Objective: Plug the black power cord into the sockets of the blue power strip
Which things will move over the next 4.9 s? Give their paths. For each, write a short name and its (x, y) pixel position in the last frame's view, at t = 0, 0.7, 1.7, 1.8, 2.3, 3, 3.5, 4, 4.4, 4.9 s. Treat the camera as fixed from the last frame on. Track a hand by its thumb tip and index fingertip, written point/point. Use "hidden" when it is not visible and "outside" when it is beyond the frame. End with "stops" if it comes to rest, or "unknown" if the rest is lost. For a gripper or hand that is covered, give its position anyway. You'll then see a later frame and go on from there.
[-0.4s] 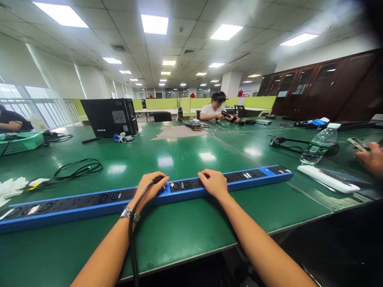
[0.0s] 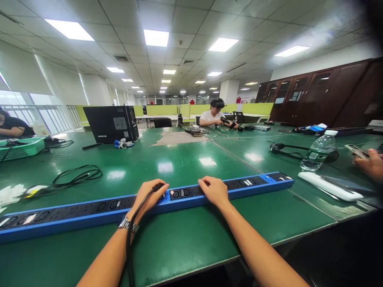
black power cord: (130, 223) (135, 225) (233, 216) (239, 215) (240, 218) (210, 222) (205, 222) stops
left hand: (168, 185)/(168, 189) (165, 185)/(168, 180) (180, 196)/(176, 183) (180, 196)/(177, 184) (181, 196)/(178, 188) (180, 197)/(178, 191) (179, 197)/(178, 192) stops
right hand: (200, 180)/(199, 185) (201, 179)/(199, 183) (216, 178)/(214, 176) (220, 179)/(217, 180) (219, 181)/(217, 179) (199, 185)/(197, 186) (192, 180)/(196, 180) (172, 177)/(186, 184) (175, 176)/(183, 185) (181, 173)/(186, 182)

